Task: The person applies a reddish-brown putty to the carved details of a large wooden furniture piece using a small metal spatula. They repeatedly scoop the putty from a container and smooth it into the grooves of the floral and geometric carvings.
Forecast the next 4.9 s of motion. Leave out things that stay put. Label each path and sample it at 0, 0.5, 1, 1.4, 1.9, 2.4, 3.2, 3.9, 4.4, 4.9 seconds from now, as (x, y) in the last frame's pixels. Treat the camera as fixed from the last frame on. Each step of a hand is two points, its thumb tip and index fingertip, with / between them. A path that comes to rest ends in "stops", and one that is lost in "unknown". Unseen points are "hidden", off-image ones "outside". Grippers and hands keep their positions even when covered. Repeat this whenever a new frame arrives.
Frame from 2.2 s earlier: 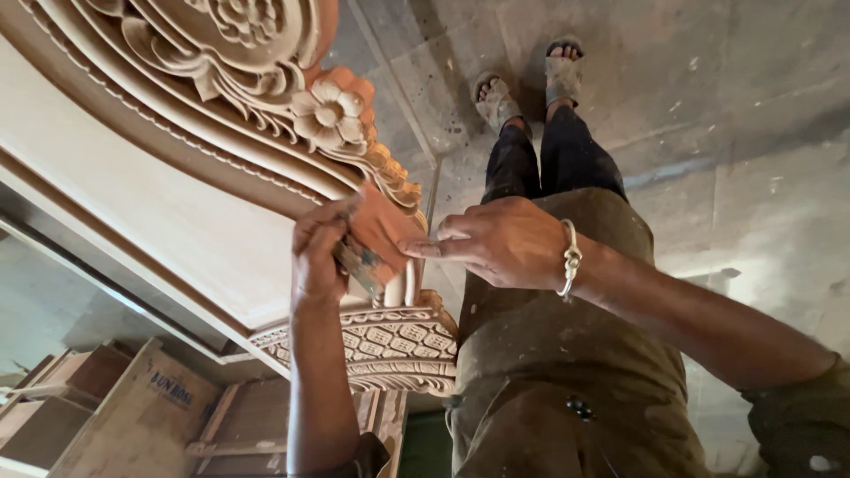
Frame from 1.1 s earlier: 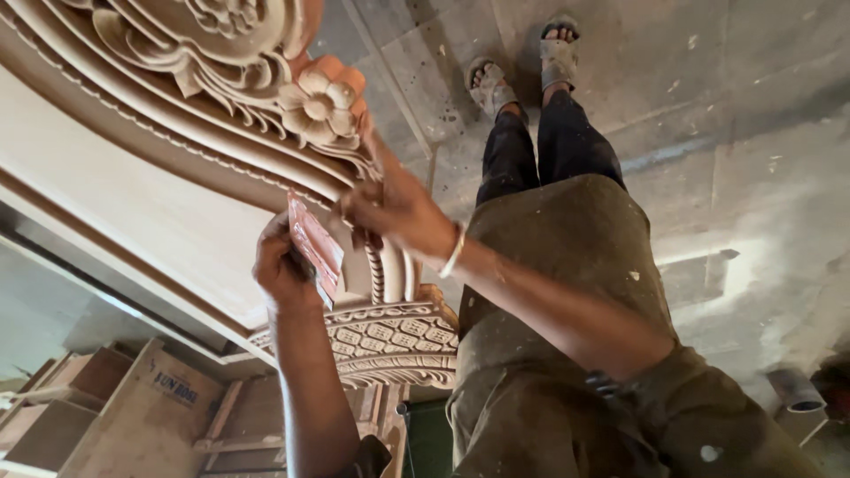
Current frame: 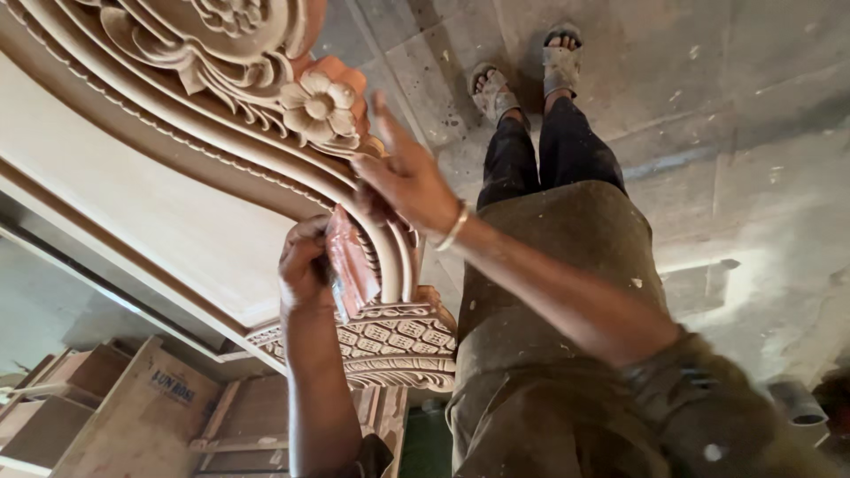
flat metal putty scraper with reddish putty: (351, 263) (377, 251) (352, 246) (340, 254) (346, 252) (320, 265) (307, 265) (331, 265) (411, 258) (392, 240)
left hand: (316, 248)/(336, 223) (343, 232)/(359, 218) (312, 237)/(316, 217) (301, 245)/(320, 222) (308, 245)/(322, 217) (285, 257)/(306, 229) (281, 254)/(298, 232) (300, 255)/(314, 229) (376, 237)/(397, 221) (349, 229)/(363, 215)
right hand: (350, 170)/(374, 97) (448, 247)/(390, 241) (386, 187)/(369, 132) (349, 198)/(349, 146) (371, 190)/(366, 125) (372, 181)/(372, 118) (343, 241)/(355, 153) (378, 190)/(375, 118) (487, 241)/(427, 224) (465, 269)/(417, 250)

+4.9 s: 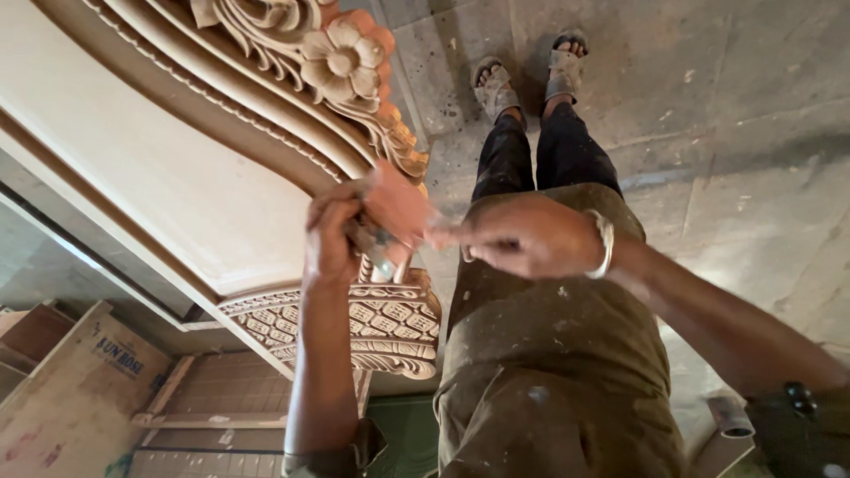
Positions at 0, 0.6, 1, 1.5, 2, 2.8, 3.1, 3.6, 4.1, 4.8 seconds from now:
flat metal putty scraper with reddish putty: (394, 219) (345, 229) (346, 228) (349, 236) (412, 247) (359, 240) (361, 238) (367, 233) (372, 240) (359, 250)
left hand: (351, 202)/(368, 190) (308, 218)/(328, 191) (308, 213)/(325, 190) (316, 219)/(332, 198) (381, 218)/(406, 208) (325, 225)/(348, 200) (327, 223)/(349, 199) (334, 214)/(360, 190) (340, 224)/(362, 200) (326, 233)/(351, 210)
right hand: (473, 252)/(429, 227) (399, 206)/(404, 134) (406, 202)/(409, 129) (408, 218)/(391, 141) (488, 222)/(436, 201) (396, 211)/(411, 135) (425, 189)/(427, 117) (428, 192)/(426, 127) (431, 203)/(418, 150) (400, 214)/(412, 160)

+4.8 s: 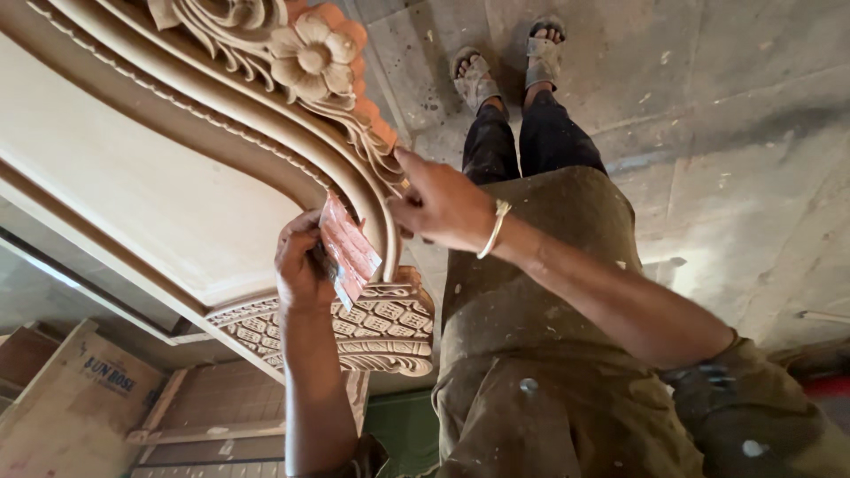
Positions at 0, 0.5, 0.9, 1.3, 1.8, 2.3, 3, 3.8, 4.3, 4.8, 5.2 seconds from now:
flat metal putty scraper with reddish putty: (347, 250) (356, 247) (355, 246) (400, 257) (416, 278) (442, 290) (432, 277) (395, 276) (450, 283) (396, 259) (387, 269)
left hand: (311, 235)/(335, 210) (318, 232)/(338, 208) (318, 227)/(342, 205) (366, 235)/(385, 223) (382, 259)/(396, 242) (408, 276)/(424, 259) (398, 263)/(412, 246) (365, 257)/(379, 245) (416, 256)/(436, 251) (365, 254)/(378, 235) (353, 257)/(374, 233)
right hand: (386, 211)/(394, 154) (402, 194)/(395, 165) (413, 185)/(401, 127) (455, 255)/(410, 207) (434, 178)/(378, 160) (440, 196)/(407, 150) (442, 211)/(394, 180) (441, 214)/(407, 171) (521, 283)/(482, 258) (487, 251)/(465, 211) (423, 214)/(411, 163)

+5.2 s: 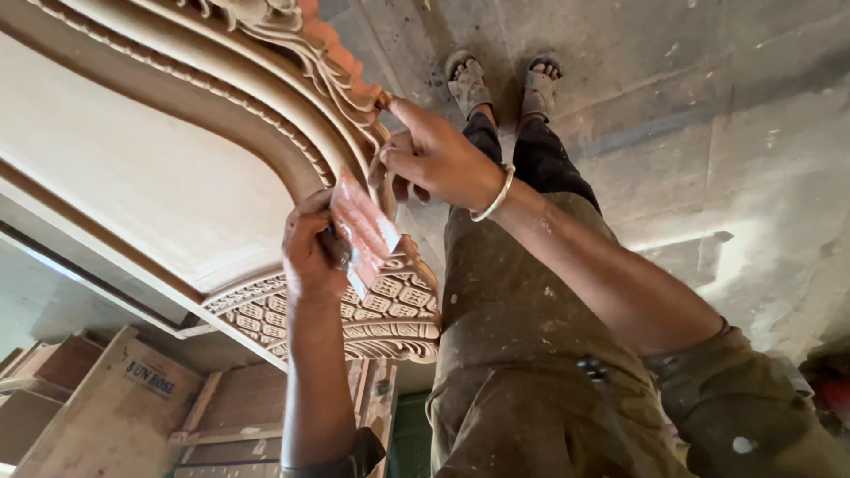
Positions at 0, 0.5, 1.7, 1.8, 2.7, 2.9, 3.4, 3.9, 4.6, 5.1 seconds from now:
flat metal putty scraper with reddish putty: (361, 231) (333, 229) (358, 232) (356, 231) (318, 241) (325, 246) (384, 235) (377, 254) (406, 273) (459, 283)
left hand: (321, 218)/(344, 190) (293, 217)/(316, 188) (329, 205)/(351, 192) (325, 209)/(351, 191) (293, 219)/(319, 200) (296, 219)/(314, 196) (357, 213)/(381, 202) (339, 229)/(366, 217) (377, 239)/(394, 231) (416, 251)/(444, 237)
right hand: (388, 155)/(374, 99) (379, 161)/(376, 81) (456, 211)/(409, 205) (434, 179)/(413, 152) (365, 181)/(376, 109) (385, 146)/(399, 72) (485, 204)/(428, 184) (416, 119)/(390, 87) (471, 280)/(424, 229) (527, 248)/(470, 232)

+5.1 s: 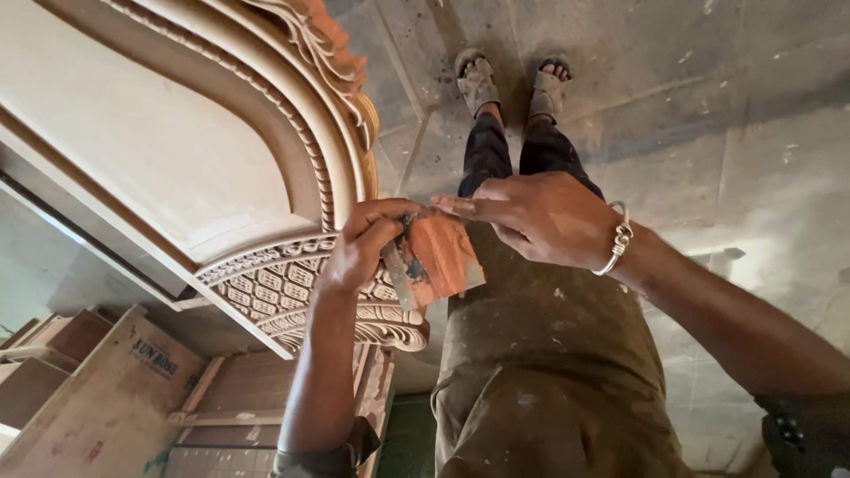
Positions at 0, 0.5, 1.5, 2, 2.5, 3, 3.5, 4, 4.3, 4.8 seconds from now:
flat metal putty scraper with reddish putty: (433, 259) (357, 228) (288, 241) (296, 244) (304, 254) (335, 245) (329, 245) (383, 259) (388, 349) (306, 308)
left hand: (393, 225)/(421, 212) (321, 216)/(337, 191) (266, 222)/(289, 200) (276, 228)/(295, 205) (290, 229)/(309, 217) (303, 222)/(328, 201) (301, 229)/(316, 207) (350, 242)/(378, 221) (318, 317)/(360, 293) (213, 280)/(247, 252)
right hand: (497, 223)/(436, 199) (426, 168)/(405, 123) (318, 172)/(357, 85) (350, 149)/(355, 88) (350, 232)/(321, 168) (402, 147)/(391, 84) (370, 155)/(365, 101) (490, 261)/(399, 261) (447, 367)/(284, 365) (288, 396)/(123, 391)

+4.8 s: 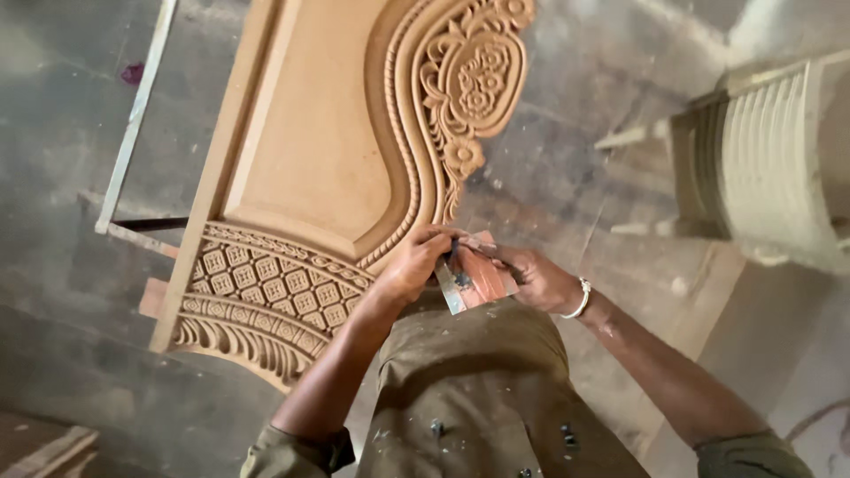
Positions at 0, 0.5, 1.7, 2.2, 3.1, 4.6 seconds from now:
flat metal putty scraper with reddish putty: (473, 272) (541, 219) (549, 294) (487, 349) (487, 257) (484, 270)
left hand: (451, 241)/(469, 242) (505, 211)/(520, 194) (498, 281)/(521, 258) (443, 358)/(454, 328) (483, 280)/(477, 270) (482, 287)/(472, 282)
right hand: (488, 284)/(467, 244) (620, 250)/(565, 240) (602, 302)/(549, 291) (498, 317)/(438, 367) (438, 250)/(418, 276) (421, 249)/(427, 256)

